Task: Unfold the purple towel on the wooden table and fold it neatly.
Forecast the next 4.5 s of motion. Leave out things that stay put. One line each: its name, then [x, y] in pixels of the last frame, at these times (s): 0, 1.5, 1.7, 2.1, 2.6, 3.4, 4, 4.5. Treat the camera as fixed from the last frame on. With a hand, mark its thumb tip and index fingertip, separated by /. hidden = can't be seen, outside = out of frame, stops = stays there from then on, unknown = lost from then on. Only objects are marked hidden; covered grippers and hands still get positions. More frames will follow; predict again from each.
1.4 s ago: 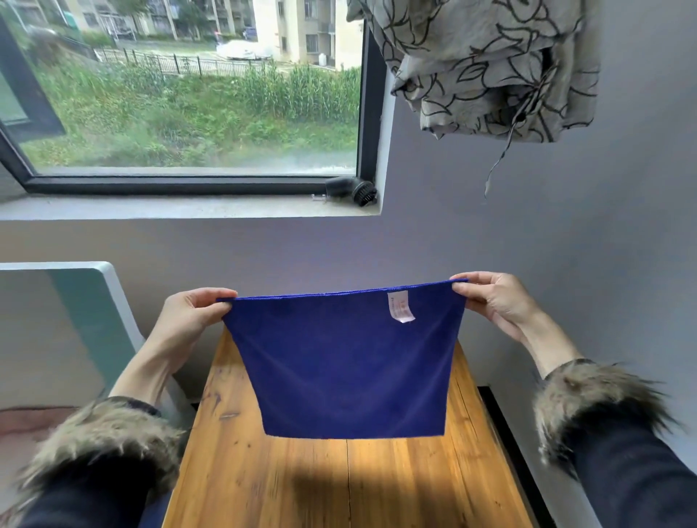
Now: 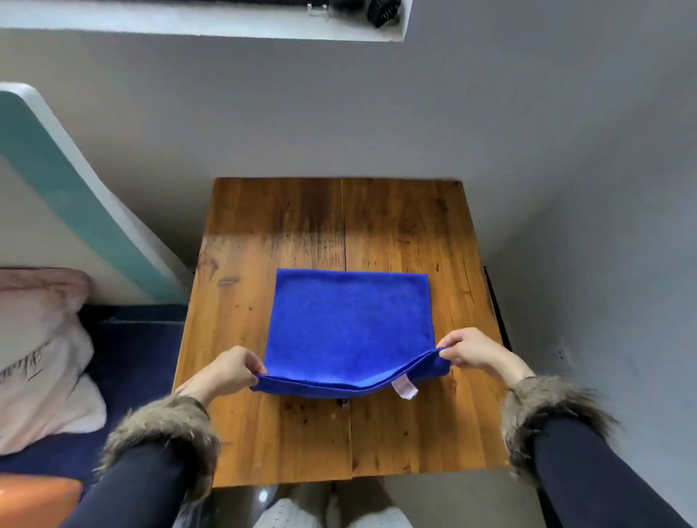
small bright blue towel: [348, 335] [352, 307] [351, 314] [348, 312] [351, 311] [352, 309] [397, 302] [398, 306]
left hand: [250, 378]/[263, 381] [337, 297]/[338, 279] [341, 307]/[339, 286] [314, 311]/[309, 288] [274, 309]/[264, 299] [289, 300]/[288, 293] [412, 287]/[406, 275] [427, 297]/[424, 291]
right hand: [445, 355]/[438, 354] [368, 287]/[373, 268] [365, 305]/[377, 284] [397, 299]/[409, 281] [342, 324]/[347, 299] [335, 326]/[338, 301] [440, 330]/[429, 325] [437, 321]/[429, 319]

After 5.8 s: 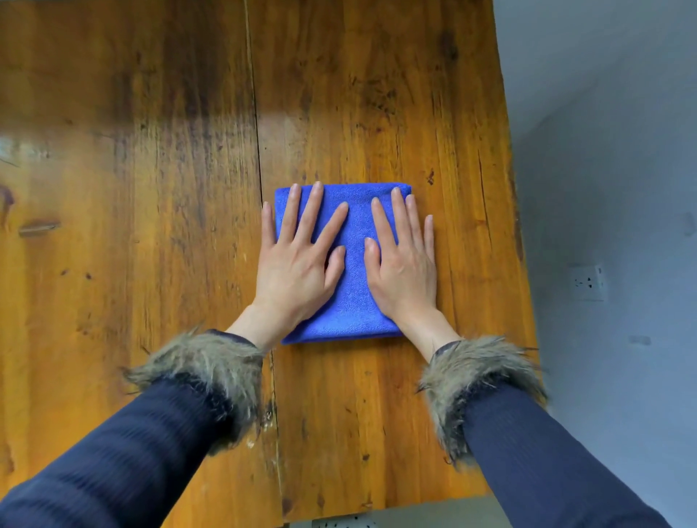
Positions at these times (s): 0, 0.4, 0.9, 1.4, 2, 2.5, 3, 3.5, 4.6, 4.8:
small bright blue towel: [346, 262] [347, 262] [346, 264] [343, 268] outside hidden outside outside outside outside
left hand: [338, 247]/[338, 208] [294, 266]/[269, 223] [305, 271]/[284, 245] [293, 269]/[286, 253] outside outside outside outside outside outside
right hand: [371, 241]/[378, 202] [406, 260]/[421, 246] [391, 258]/[408, 271] [398, 256]/[395, 233] [34, 478]/[9, 437] outside outside outside outside outside

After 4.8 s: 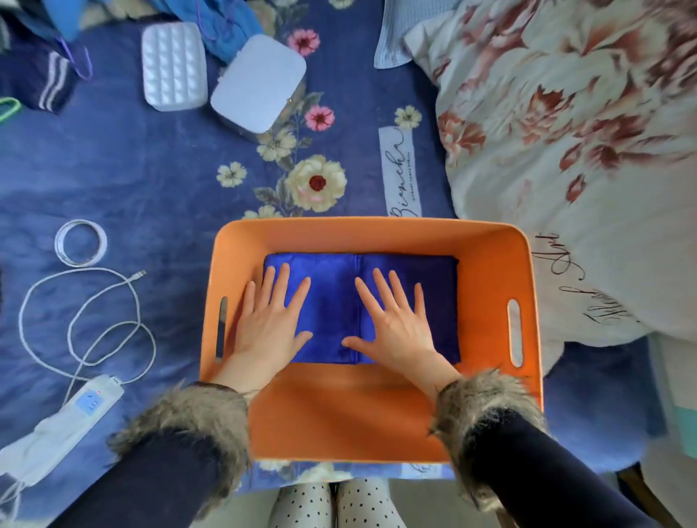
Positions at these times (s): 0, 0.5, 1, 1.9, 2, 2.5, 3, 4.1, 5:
left hand: [313, 328]/[306, 270] [391, 351]/[394, 260] unknown
right hand: [341, 338]/[358, 273] [524, 373]/[592, 287] outside unknown

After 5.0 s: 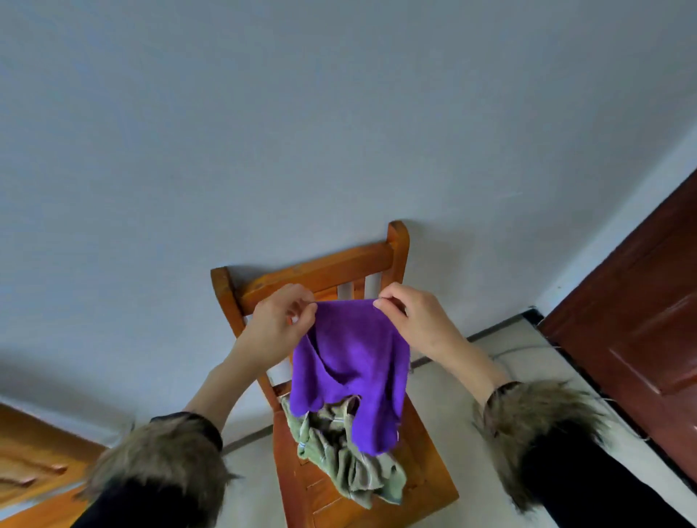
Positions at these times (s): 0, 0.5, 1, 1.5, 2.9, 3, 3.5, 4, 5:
purple towel: [351, 359] [204, 377] hidden hidden hidden hidden hidden hidden hidden
left hand: [309, 306]/[311, 307] outside unknown
right hand: [375, 300]/[379, 309] [228, 255]/[240, 265] unknown

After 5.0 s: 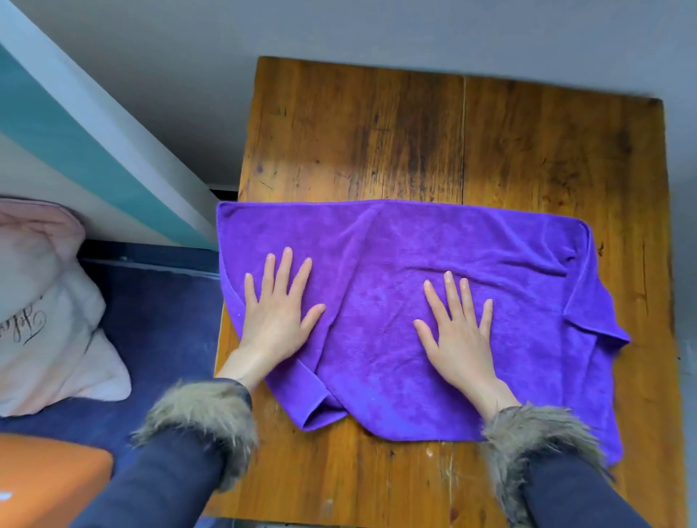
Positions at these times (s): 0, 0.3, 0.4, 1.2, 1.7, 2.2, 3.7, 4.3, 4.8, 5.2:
purple towel: [408, 321] [410, 321] [408, 322] [409, 326] [405, 325] [408, 327] [460, 331] [494, 320] [586, 339] [637, 354]
left hand: [320, 303]/[305, 257] [270, 293]/[274, 249] [277, 301]/[282, 272] [198, 392]/[214, 387] [255, 426]/[242, 377] [346, 395]/[337, 346] [526, 394]/[533, 350] [614, 311]/[608, 288] outside outside
right hand: [417, 321]/[429, 281] [417, 320]/[429, 280] [406, 323]/[419, 281] [356, 357]/[378, 301] [354, 386]/[376, 328] [423, 383]/[435, 338] [657, 374]/[653, 378] [662, 400]/[662, 399] outside outside

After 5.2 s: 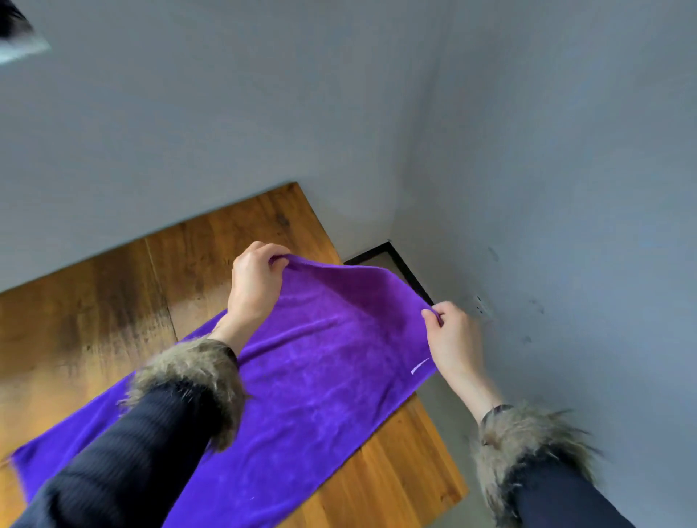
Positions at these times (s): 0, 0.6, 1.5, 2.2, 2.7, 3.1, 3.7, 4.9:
purple towel: [272, 392] outside [165, 476] [200, 500] [190, 512] [194, 506] [205, 495] outside
left hand: [279, 258]/[286, 252] [19, 380]/[40, 362] outside [113, 501]/[144, 446] outside/[79, 509] outside outside outside
right hand: [429, 308]/[429, 317] [200, 462]/[207, 462] [189, 499]/[191, 447] outside [164, 395]/[172, 382] [146, 393]/[153, 383] [160, 362]/[169, 348] [150, 302]/[136, 304]

